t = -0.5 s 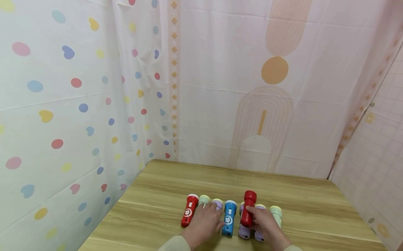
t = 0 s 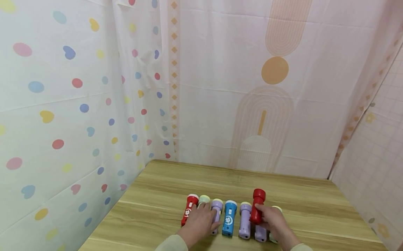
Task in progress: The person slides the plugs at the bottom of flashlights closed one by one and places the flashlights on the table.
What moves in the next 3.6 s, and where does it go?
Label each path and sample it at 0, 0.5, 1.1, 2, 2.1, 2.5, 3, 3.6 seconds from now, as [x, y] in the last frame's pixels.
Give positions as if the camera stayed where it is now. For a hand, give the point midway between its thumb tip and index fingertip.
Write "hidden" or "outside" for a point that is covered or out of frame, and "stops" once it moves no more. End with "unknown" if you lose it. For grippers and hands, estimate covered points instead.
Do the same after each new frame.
all-red flashlight: [258, 206] [266, 206] [272, 207] [290, 209] [291, 210] [292, 216] [292, 225] [292, 225]
right hand: [246, 206] [255, 206] [260, 206] [278, 208] [279, 210] [281, 218] [283, 225] [283, 225]

